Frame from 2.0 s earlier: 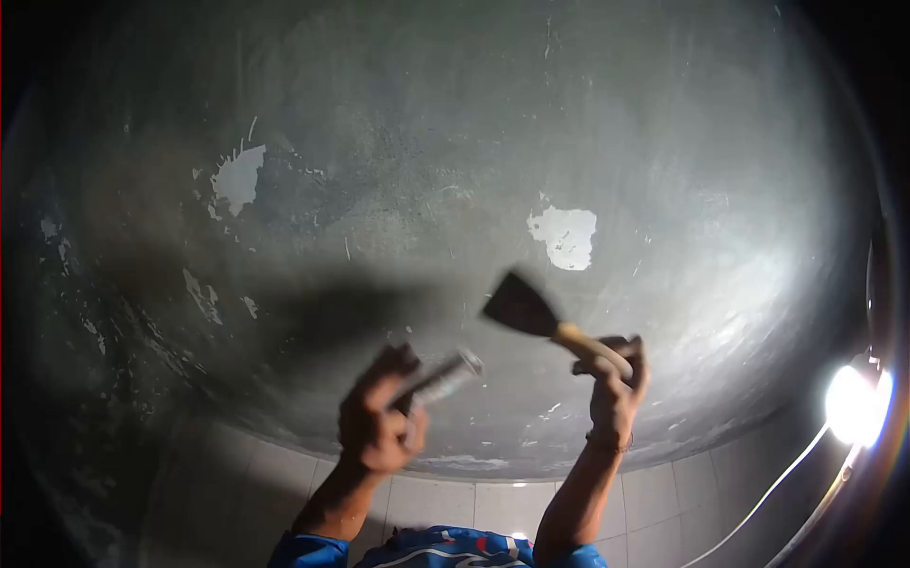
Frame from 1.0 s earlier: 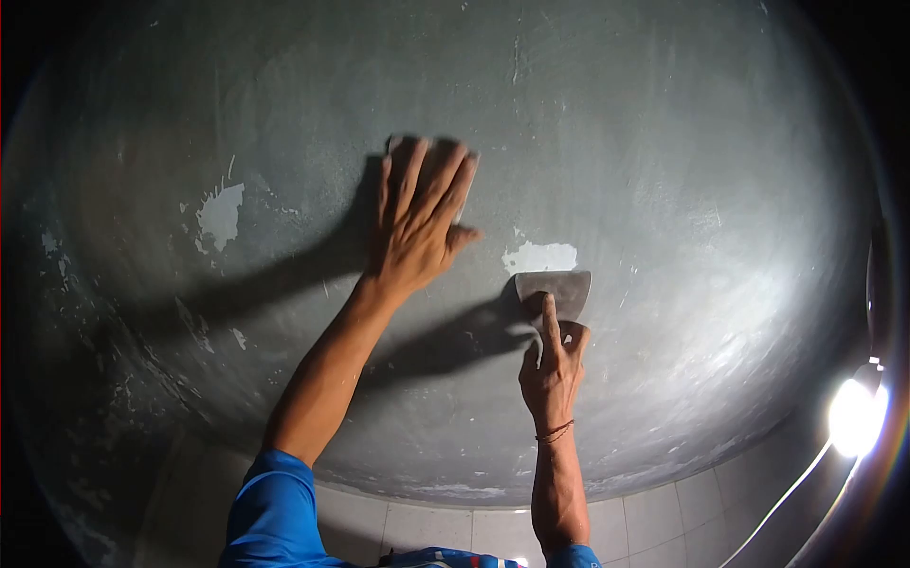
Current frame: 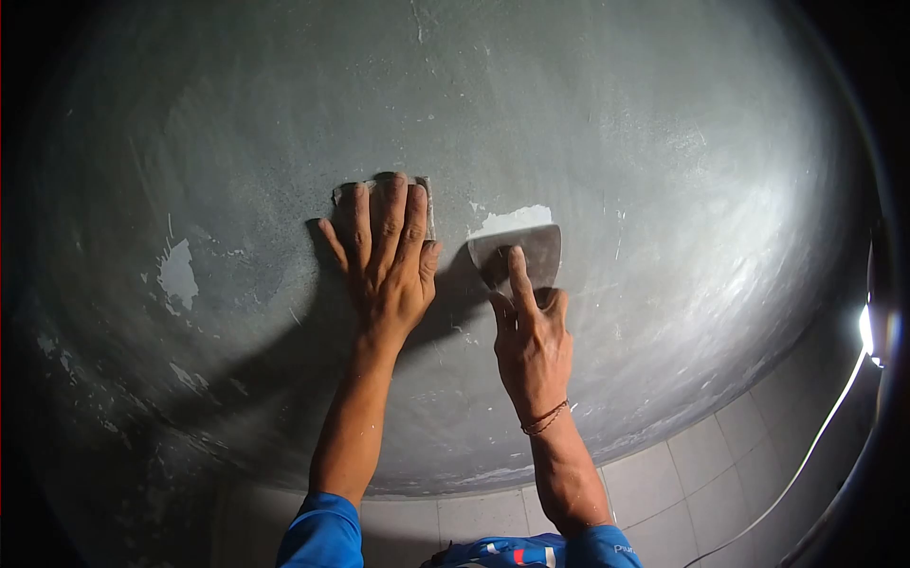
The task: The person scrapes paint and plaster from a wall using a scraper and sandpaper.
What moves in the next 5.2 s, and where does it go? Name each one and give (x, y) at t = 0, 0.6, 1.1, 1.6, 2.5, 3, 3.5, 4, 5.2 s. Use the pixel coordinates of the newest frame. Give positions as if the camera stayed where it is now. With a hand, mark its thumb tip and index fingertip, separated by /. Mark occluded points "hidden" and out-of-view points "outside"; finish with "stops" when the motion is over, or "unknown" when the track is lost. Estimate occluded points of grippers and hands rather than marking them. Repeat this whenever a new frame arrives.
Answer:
metal scraper with wooden handle: (519, 267) (524, 246) (518, 242) (507, 236) (542, 253) (538, 240) (533, 231) (514, 226) (545, 252)
folded sandpaper: (384, 210) (383, 206) (388, 207) (386, 209) (400, 211) (402, 212) (403, 212) (394, 216) (400, 226)
left hand: (442, 242)/(418, 189) (438, 239)/(417, 191) (436, 240)/(418, 192) (433, 245)/(415, 198) (458, 246)/(436, 199) unknown
right hand: (500, 299)/(521, 248) (502, 281)/(525, 230) (490, 281)/(514, 228) (486, 275)/(507, 221) (519, 279)/(535, 221) (518, 280)/(544, 225) (510, 273)/(529, 214) (501, 273)/(514, 209) (524, 280)/(550, 229)

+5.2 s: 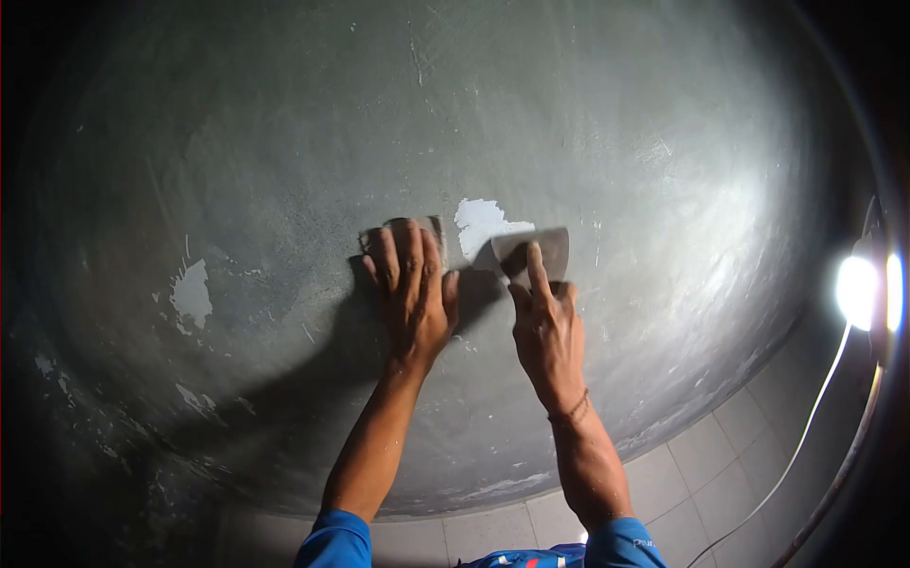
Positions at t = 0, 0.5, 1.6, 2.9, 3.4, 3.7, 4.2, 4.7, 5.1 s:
metal scraper with wooden handle: (532, 261) (551, 256) (531, 209) (532, 227) (653, 197) (642, 178) (558, 227) (567, 280) (567, 285)
folded sandpaper: (405, 246) (427, 240) (438, 237) (437, 248) (444, 196) (481, 175) (412, 225) (439, 333) (437, 342)
left hand: (455, 272)/(425, 233) (474, 268)/(440, 228) (477, 270)/(444, 229) (479, 273)/(439, 234) (486, 202)/(423, 172) (504, 201)/(449, 158) (465, 245)/(406, 206) (466, 339)/(410, 315) (476, 344)/(413, 329)
right hand: (515, 288)/(535, 242) (539, 284)/(555, 240) (523, 244)/(538, 196) (528, 262)/(533, 210) (635, 227)/(655, 177) (629, 209)/(642, 150) (560, 257)/(569, 205) (552, 312)/(574, 260) (552, 312)/(571, 260)

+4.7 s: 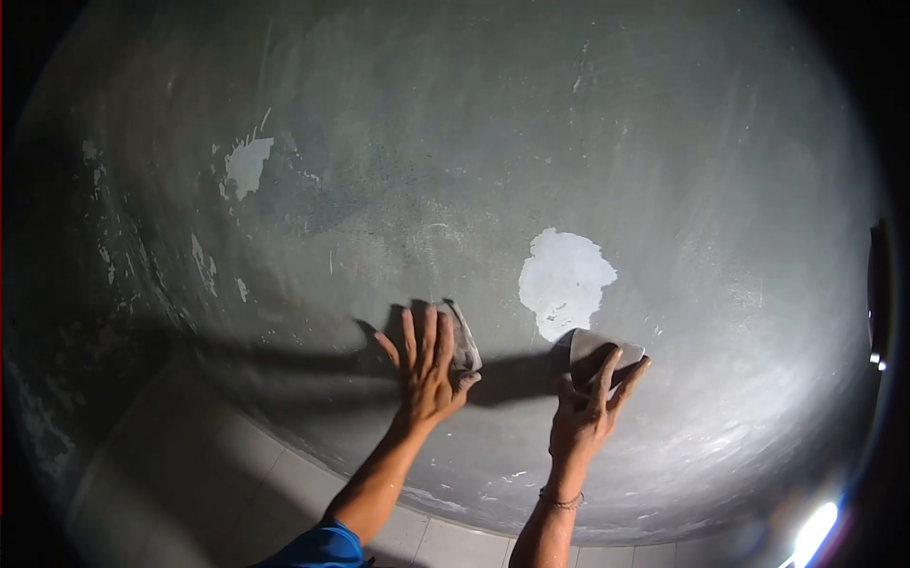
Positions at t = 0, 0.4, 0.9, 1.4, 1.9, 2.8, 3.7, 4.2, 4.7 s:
metal scraper with wooden handle: (600, 364) (597, 369) (501, 421) (427, 411) (422, 454) (595, 426) (559, 340) (551, 320) (551, 299)
folded sandpaper: (452, 338) (445, 344) (354, 359) (363, 361) (335, 436) (466, 261) (480, 270) (449, 274) (442, 270)
left hand: (474, 357)/(436, 305) (480, 367)/(432, 318) (442, 266)/(411, 216) (434, 278)/(421, 245) (386, 482)/(372, 435) (505, 302)/(497, 260) (483, 299)/(486, 257) (475, 304)/(473, 259) (473, 305)/(474, 261)
right hand: (567, 384)/(619, 350) (567, 384)/(616, 348) (480, 425)/(532, 400) (387, 384)/(394, 378) (380, 457)/(393, 434) (558, 429)/(595, 401) (526, 367)/(571, 326) (515, 340)/(560, 304) (520, 323)/(565, 289)

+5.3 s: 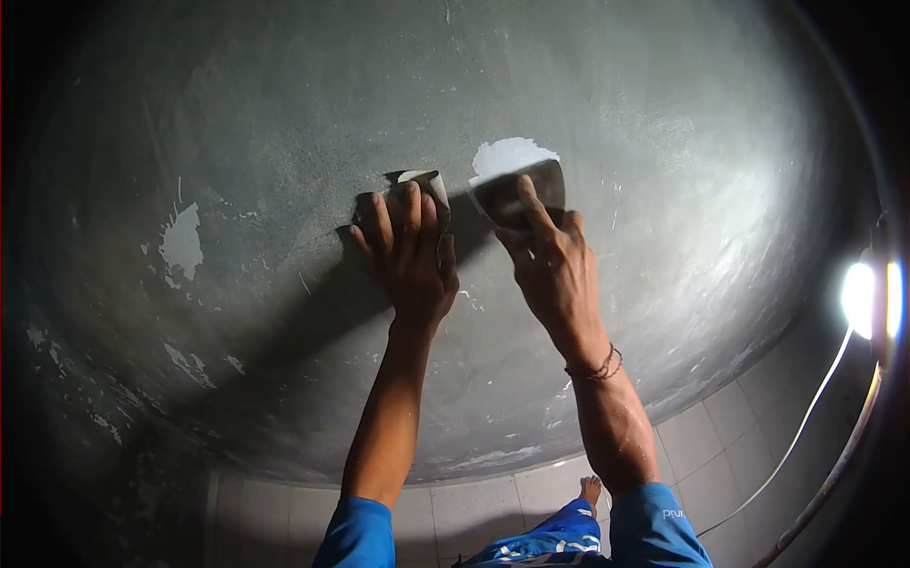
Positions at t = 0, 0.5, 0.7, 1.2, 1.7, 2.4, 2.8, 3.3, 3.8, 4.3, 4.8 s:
metal scraper with wooden handle: (522, 200) (520, 182) (525, 195) (524, 197) (516, 202) (513, 192) (521, 190) (513, 176) (520, 166) (514, 160) (514, 189)
folded sandpaper: (412, 203) (411, 200) (405, 200) (400, 205) (399, 205) (400, 204) (401, 203) (401, 203) (405, 203) (409, 198) (393, 199)
left hand: (449, 234)/(425, 193) (452, 231)/(423, 192) (446, 232)/(417, 194) (441, 237)/(412, 200) (439, 235)/(412, 199) (441, 233)/(414, 189) (442, 235)/(411, 191) (442, 234)/(416, 190) (448, 233)/(415, 191) (452, 227)/(419, 187) (432, 228)/(404, 189)
right hand: (507, 229)/(526, 176) (501, 219)/(519, 164) (513, 232)/(525, 176) (515, 236)/(528, 179) (505, 244)/(516, 189) (496, 223)/(508, 164) (506, 225)/(526, 170) (507, 214)/(517, 157) (505, 207)/(521, 150) (498, 198)/(517, 138) (499, 227)/(511, 168)

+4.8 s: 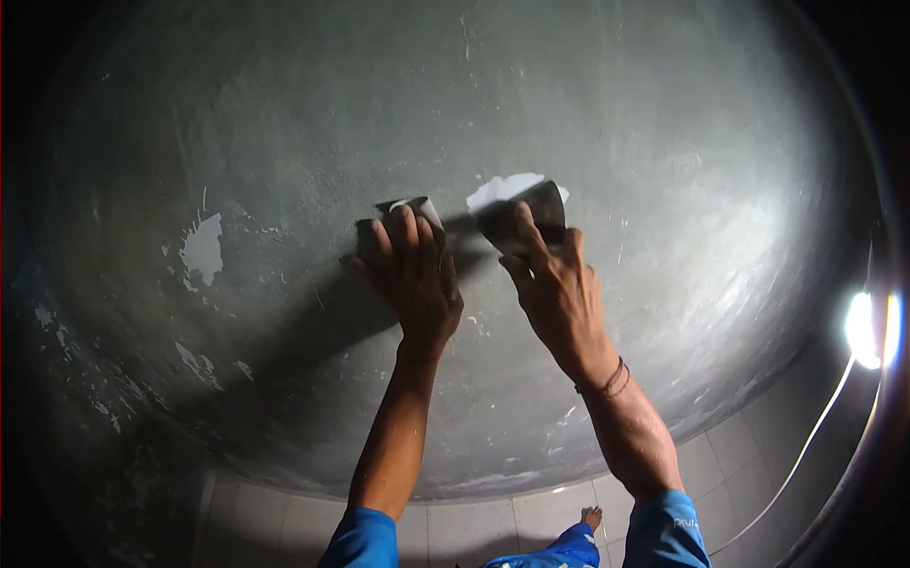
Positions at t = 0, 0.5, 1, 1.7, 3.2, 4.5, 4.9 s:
metal scraper with wooden handle: (523, 223) (518, 220) (573, 245) (576, 278) (644, 283) (655, 279) (657, 275)
folded sandpaper: (409, 226) (405, 232) (463, 239) (445, 202) (575, 174) (562, 261) (514, 158)
left hand: (445, 256)/(420, 217) (445, 260)/(418, 220) (496, 267)/(481, 229) (485, 230)/(462, 194) (597, 209)/(589, 167) (574, 286)/(571, 253) (553, 207)/(536, 169)
right hand: (507, 259)/(522, 203) (507, 261)/(515, 206) (543, 287)/(584, 220) (556, 303)/(586, 256) (624, 308)/(652, 264) (636, 297)/(665, 263) (633, 291)/(663, 256)

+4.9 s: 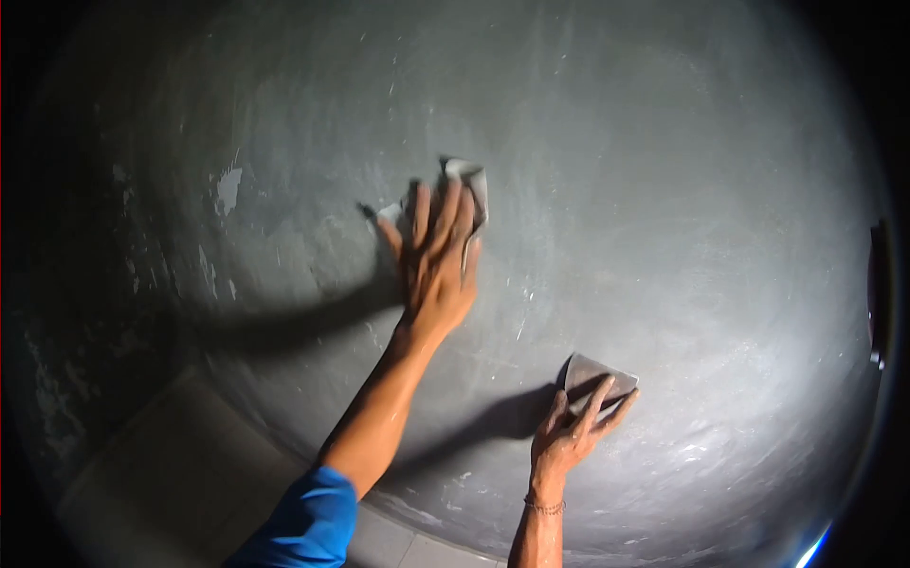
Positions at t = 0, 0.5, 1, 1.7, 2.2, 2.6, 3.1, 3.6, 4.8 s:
metal scraper with wooden handle: (594, 388) (578, 386) (577, 388) (475, 279) (477, 277) (367, 216) (335, 234) (347, 228) (344, 272)
folded sandpaper: (458, 202) (512, 304) (441, 145) (272, 147) (237, 154) (254, 106) (287, 168) (301, 171) (287, 205)
left hand: (486, 264)/(478, 219) (506, 338)/(513, 305) (445, 190)/(445, 145) (315, 183)/(298, 152) (273, 186)/(270, 163) (271, 142)/(266, 116) (292, 192)/(287, 162) (304, 204)/(301, 174) (300, 235)/(285, 200)
right hand: (562, 392)/(608, 370) (547, 404)/(589, 375) (550, 398)/(590, 374) (457, 298)/(480, 260) (460, 299)/(483, 262) (354, 254)/(365, 205) (323, 256)/(337, 214) (330, 265)/(344, 217) (334, 281)/(347, 250)

